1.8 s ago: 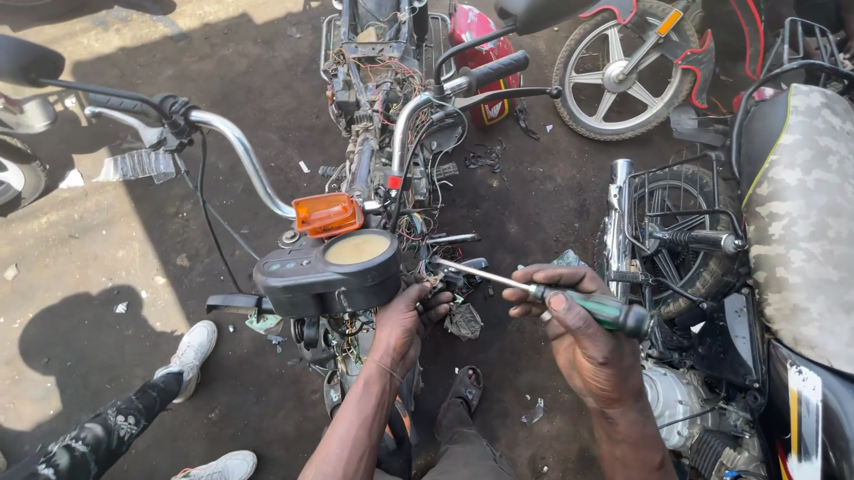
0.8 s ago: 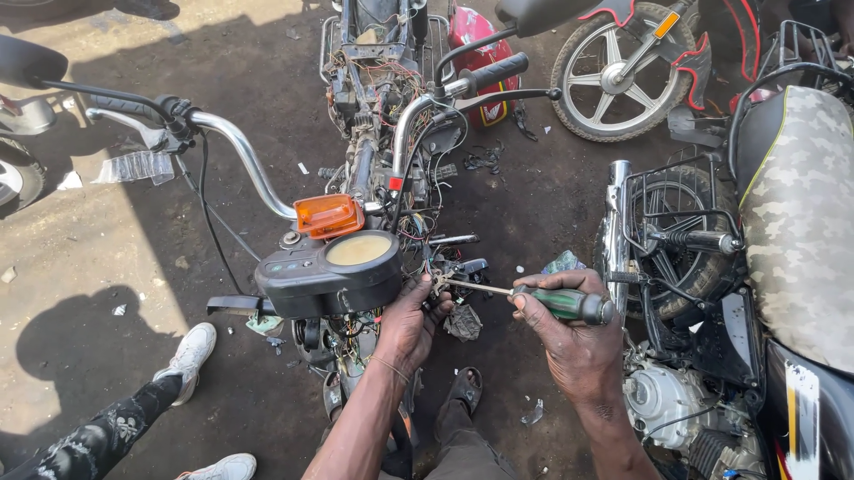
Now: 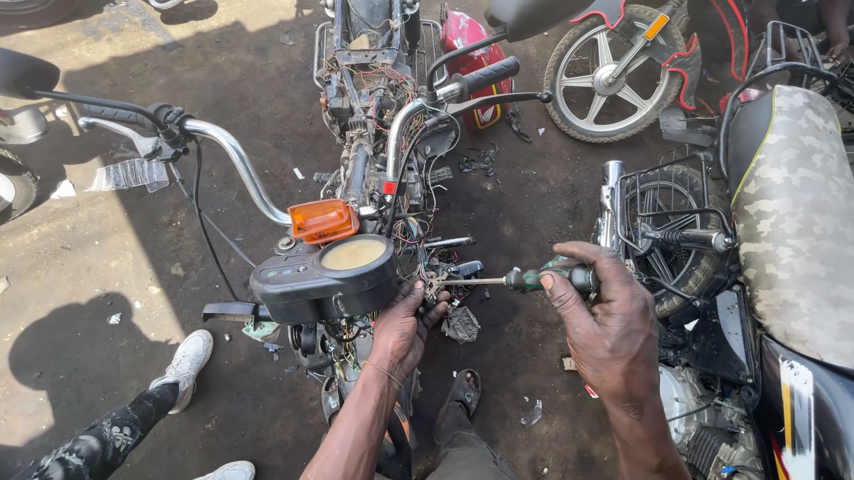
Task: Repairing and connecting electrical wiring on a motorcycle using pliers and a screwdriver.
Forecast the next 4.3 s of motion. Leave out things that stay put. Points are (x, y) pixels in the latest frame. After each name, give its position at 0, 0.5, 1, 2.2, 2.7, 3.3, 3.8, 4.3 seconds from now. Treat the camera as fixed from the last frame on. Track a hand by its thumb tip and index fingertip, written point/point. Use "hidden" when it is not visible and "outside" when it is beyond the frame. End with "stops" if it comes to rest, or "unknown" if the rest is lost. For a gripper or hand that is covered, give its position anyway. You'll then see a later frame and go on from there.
right hand: (549, 279)/(555, 252) (551, 288)/(553, 279) (562, 285)/(556, 270) (568, 297)/(560, 263) (568, 267)/(565, 264) (556, 289)/(549, 248) (557, 277)/(563, 263) (553, 296)/(550, 257)

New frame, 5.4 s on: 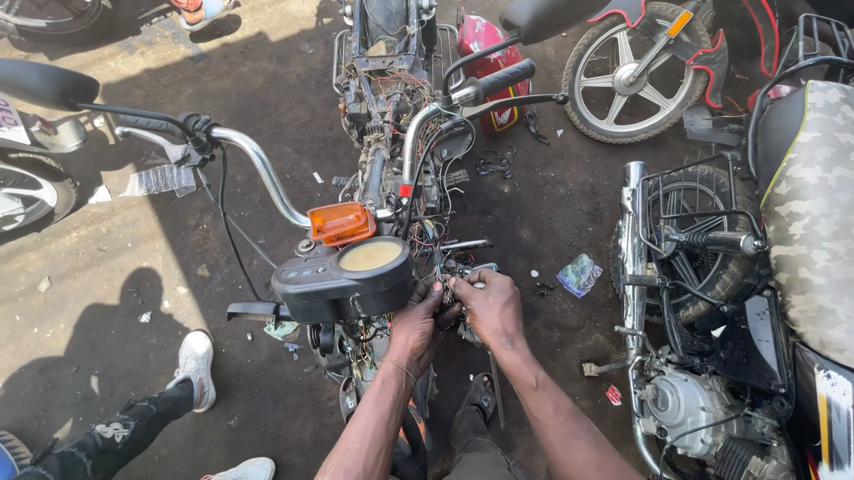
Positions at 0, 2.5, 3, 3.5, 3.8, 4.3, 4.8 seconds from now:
green-handled screwdriver: (495, 380) (440, 391) (437, 395) (480, 370) (519, 352) (465, 293) (425, 293)
small wired metal switch: (446, 287) hidden hidden hidden (432, 294) (426, 296) hidden
right hand: (453, 284)/(459, 290) (447, 368)/(450, 367) (446, 377)/(450, 375) (493, 354)/(496, 348) (524, 317)/(514, 323) (435, 309)/(434, 301) (434, 306)/(429, 285)

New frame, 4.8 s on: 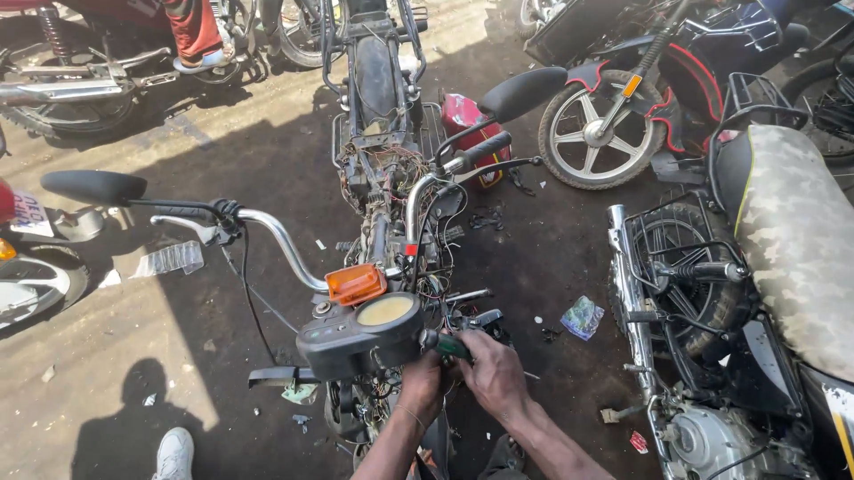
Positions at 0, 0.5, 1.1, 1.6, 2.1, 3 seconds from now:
green-handled screwdriver: (451, 347) (449, 349) (467, 322) (463, 348) (468, 332) (477, 330)
left hand: (450, 337)/(449, 340) (453, 346)/(451, 343) (444, 343)/(446, 336) (450, 346)/(449, 337) (438, 350)/(440, 336) (454, 345)/(449, 333)
right hand: (462, 360)/(454, 338) (463, 357)/(460, 349) (458, 342)/(460, 330) (446, 370)/(450, 358) (452, 355)/(451, 343) (462, 347)/(465, 353)

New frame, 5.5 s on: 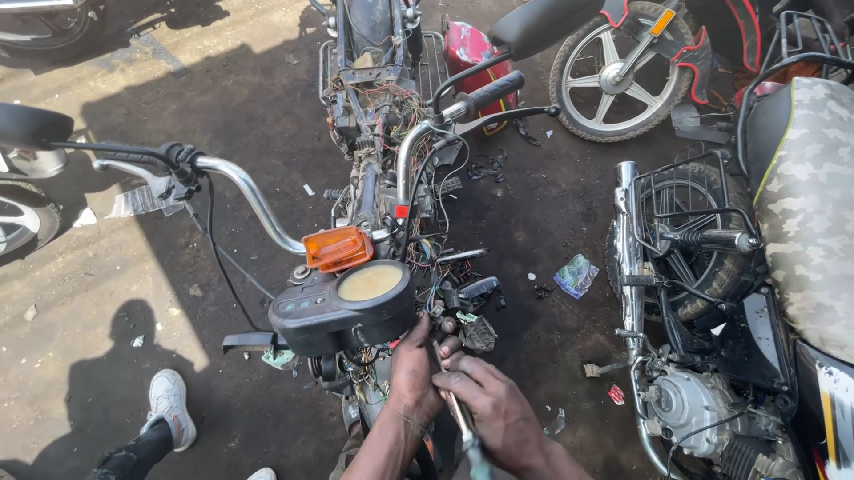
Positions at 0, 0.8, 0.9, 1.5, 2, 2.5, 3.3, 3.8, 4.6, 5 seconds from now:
green-handled screwdriver: (467, 437) (429, 330) (424, 317) (397, 240) (392, 249) stops
long metal screwdriver shaft: hidden (489, 418) (474, 417) (452, 409) (449, 412) (453, 410) (533, 335) (528, 331) (521, 327) (530, 311)
small wired metal switch: (444, 325) (439, 315) (444, 309) hidden hidden (434, 319) (445, 319) (439, 303) (437, 315) (437, 315)
left hand: (425, 314)/(449, 332) (428, 300)/(430, 316) (430, 303)/(433, 316) (428, 310)/(430, 327) (427, 308)/(431, 329) (430, 311)/(436, 322) (442, 319)/(440, 306) (434, 297)/(442, 318) (426, 307)/(440, 299) (427, 306)/(440, 297)

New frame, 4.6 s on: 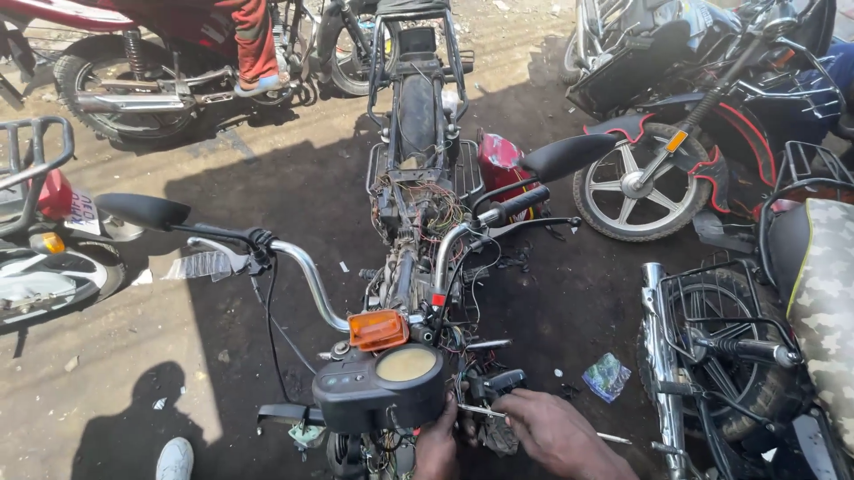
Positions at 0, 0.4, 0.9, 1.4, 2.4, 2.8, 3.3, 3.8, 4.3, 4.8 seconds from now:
long metal screwdriver shaft: (544, 424) (553, 408) (551, 406) (550, 387) (552, 394) (550, 384) (564, 443) (540, 373) (551, 478) (552, 433)
left hand: (451, 395)/(465, 388) (453, 394)/(466, 385) (457, 397)/(466, 389) (466, 400)/(470, 391) (462, 400)/(463, 391) (467, 400)/(465, 389) (464, 398)/(464, 393) (471, 401)/(468, 395) (461, 394)/(461, 393) (452, 395)/(462, 398)
right hand: (511, 416)/(493, 409) (509, 410)/(506, 408) (507, 409)/(504, 411) (515, 401)/(511, 413) (522, 402)/(521, 412) (507, 398)/(506, 414) (514, 431)/(498, 431) (493, 410)/(498, 413) (494, 435)/(483, 415) (493, 417)/(497, 428)

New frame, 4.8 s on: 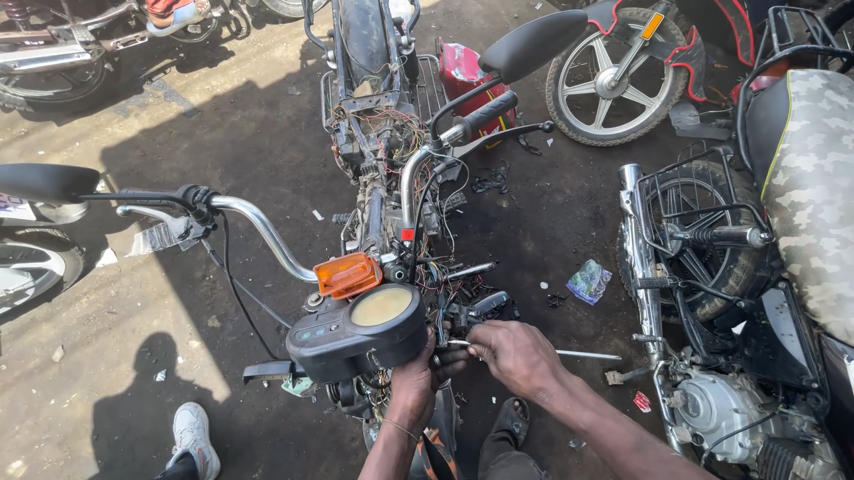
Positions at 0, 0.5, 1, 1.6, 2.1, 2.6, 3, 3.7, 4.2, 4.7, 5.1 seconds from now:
long metal screwdriver shaft: (536, 351) (532, 351) (540, 357) hidden hidden hidden hidden (539, 349) (531, 333) (526, 303) (524, 288)
small wired metal switch: (440, 343) (441, 343) (445, 337) (439, 339) (436, 344) (435, 345) (439, 350) (449, 344) (450, 341) (454, 336) (454, 332)
left hand: (433, 330)/(445, 331) (434, 330)/(448, 331) (439, 326)/(436, 330) (430, 332)/(422, 325) (432, 337)/(432, 337) (430, 340)/(438, 350) (432, 351)/(446, 357) (443, 337)/(451, 338) (440, 325)/(454, 344) (440, 319)/(460, 345) (438, 314)/(463, 343)
right hand: (477, 345)/(482, 354) (471, 343)/(479, 353) (449, 343)/(461, 347) (439, 340)/(457, 361) (434, 339)/(452, 368) (430, 338)/(456, 367) (438, 347)/(459, 371) (470, 352)/(486, 355) (459, 347)/(484, 348) (461, 342)/(474, 330) (461, 337)/(477, 325)

